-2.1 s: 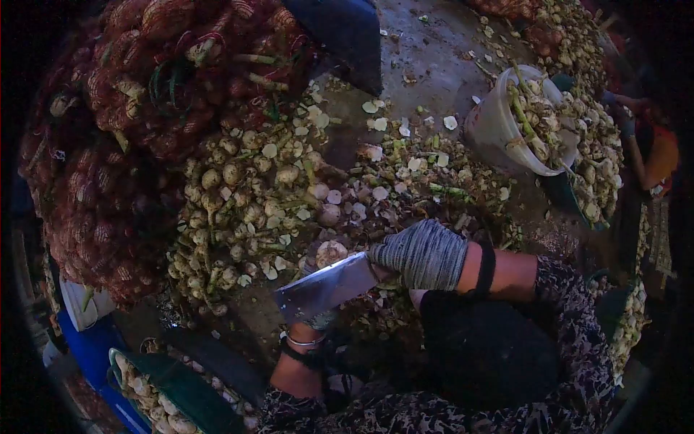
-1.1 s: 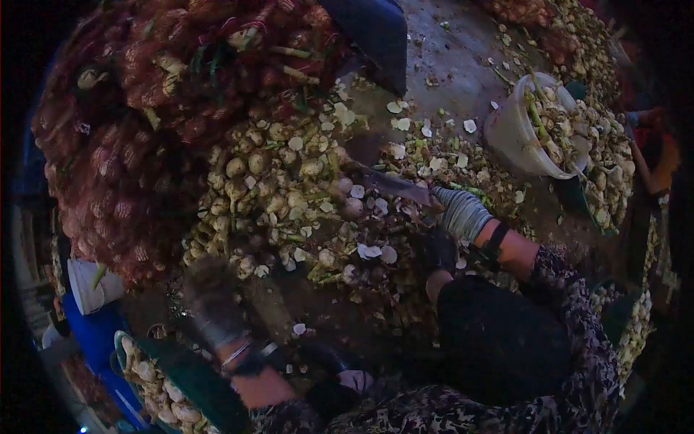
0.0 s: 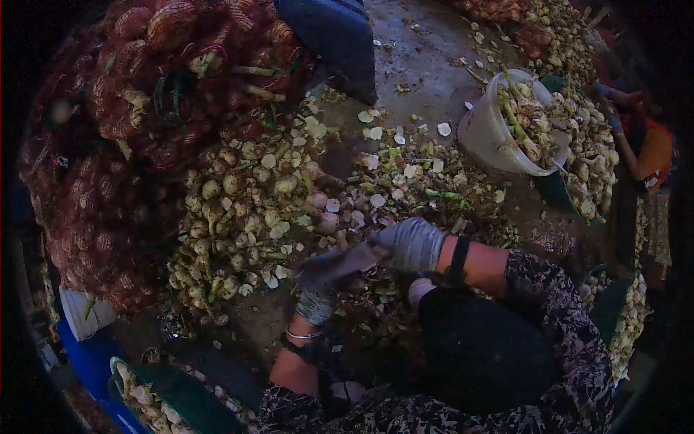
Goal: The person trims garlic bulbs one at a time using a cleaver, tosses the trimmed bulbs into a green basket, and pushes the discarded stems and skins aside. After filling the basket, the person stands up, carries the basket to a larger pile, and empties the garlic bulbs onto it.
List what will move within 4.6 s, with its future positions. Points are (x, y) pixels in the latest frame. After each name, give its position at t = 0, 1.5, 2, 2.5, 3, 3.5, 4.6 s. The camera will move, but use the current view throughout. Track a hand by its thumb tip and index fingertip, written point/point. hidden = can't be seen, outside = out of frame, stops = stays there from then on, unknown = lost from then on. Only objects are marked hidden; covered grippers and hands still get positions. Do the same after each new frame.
steel cleaver: (337, 266) (338, 282) (342, 289) (369, 202) (361, 228) (328, 275) (355, 204)
large white garlic bulb: hidden hidden hidden hidden hidden (321, 256) (331, 275)
left hand: (340, 273)/(340, 256) (356, 275)/(350, 248) (359, 282)/(359, 259) (144, 370)/(143, 347) (308, 279)/(295, 266) (324, 270)/(334, 257) (365, 280)/(339, 251)
right hand: (390, 255)/(382, 243) (404, 263)/(388, 248) (400, 263)/(386, 257) (405, 223)/(401, 205) (400, 240)/(397, 224) (383, 266)/(370, 252) (393, 238)/(389, 222)

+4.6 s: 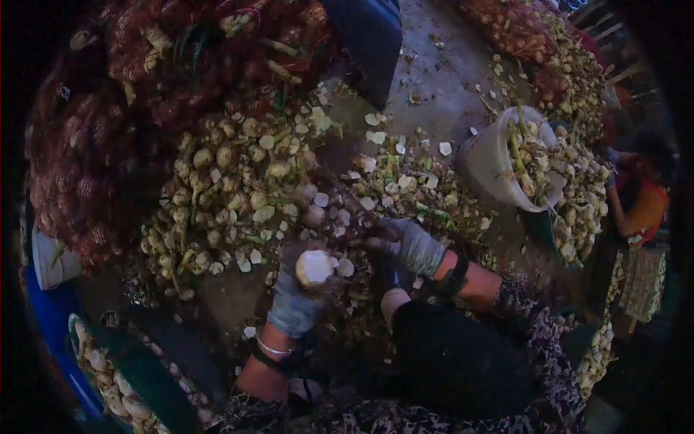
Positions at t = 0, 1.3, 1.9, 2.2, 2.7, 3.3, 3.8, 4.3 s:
steel cleaver: (349, 202) (334, 224) (306, 269) (302, 290) (333, 239) (315, 228) (364, 214) (358, 201)
garlic bulb with green stem: hidden hidden (316, 252) (316, 258) (311, 267) (337, 259) (260, 281) hidden
left hand: (348, 279)/(327, 245) (270, 295)/(263, 272) (312, 265)/(325, 255) (307, 272)/(328, 264) (334, 278)/(321, 249) (329, 264)/(323, 240) (259, 284)/(262, 263) (246, 231)/(251, 219)
right hand: (381, 243)/(379, 227) (376, 246)/(368, 226) (367, 268)/(358, 256) (366, 276)/(357, 269) (383, 249)/(381, 239) (348, 275)/(342, 232) (406, 236)/(400, 222) (393, 231)/(396, 220)

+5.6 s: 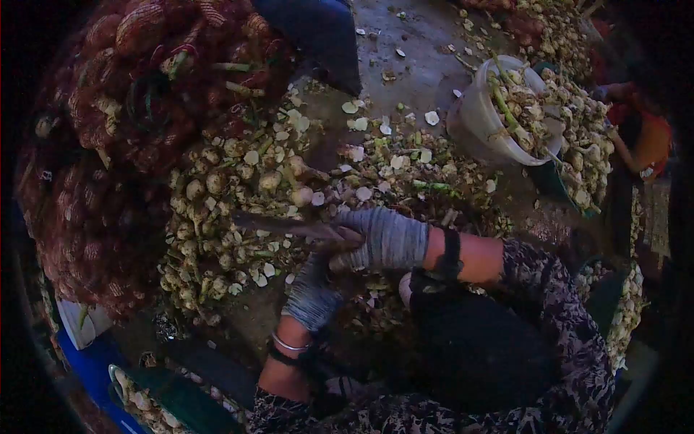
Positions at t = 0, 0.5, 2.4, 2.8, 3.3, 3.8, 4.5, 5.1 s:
steel cleaver: (286, 227) (332, 209) (365, 175) (376, 179) (321, 242) (327, 180) (327, 244) (330, 279)
pinkish garlic bulb: (301, 196) (301, 196) (301, 196) (307, 208) (317, 227) (331, 253) stops
left hand: (352, 277)/(334, 243) (336, 261)/(311, 229) (223, 249)/(233, 231) (304, 179)/(294, 179) (328, 253)/(331, 233) (342, 263)/(331, 226) (322, 251)/(338, 235) (351, 275)/(349, 251)
right hand: (341, 254)/(338, 226) (349, 237)/(343, 225) (404, 209)/(402, 192) (410, 206)/(408, 188) (379, 236)/(367, 221) (343, 225)/(346, 214) (394, 238)/(373, 217) (387, 252)/(377, 244)

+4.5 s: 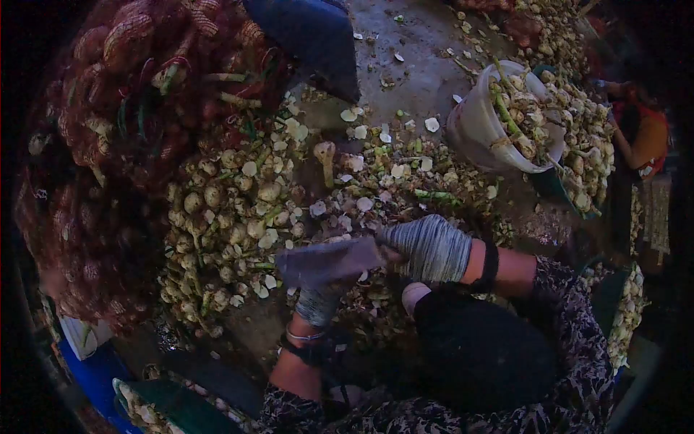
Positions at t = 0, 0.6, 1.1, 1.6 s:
steel cleaver: (330, 261) (333, 295) (373, 194) (324, 172)
pinkish garlic bulb: (335, 265) (336, 262) (137, 395) hidden
left hand: (324, 266)/(340, 249) (354, 289)/(351, 265) (155, 383)/(149, 350) (227, 273)/(244, 253)
right hand: (398, 253)/(376, 233) (390, 266)/(380, 259) (407, 211)/(411, 203) (354, 183)/(354, 174)

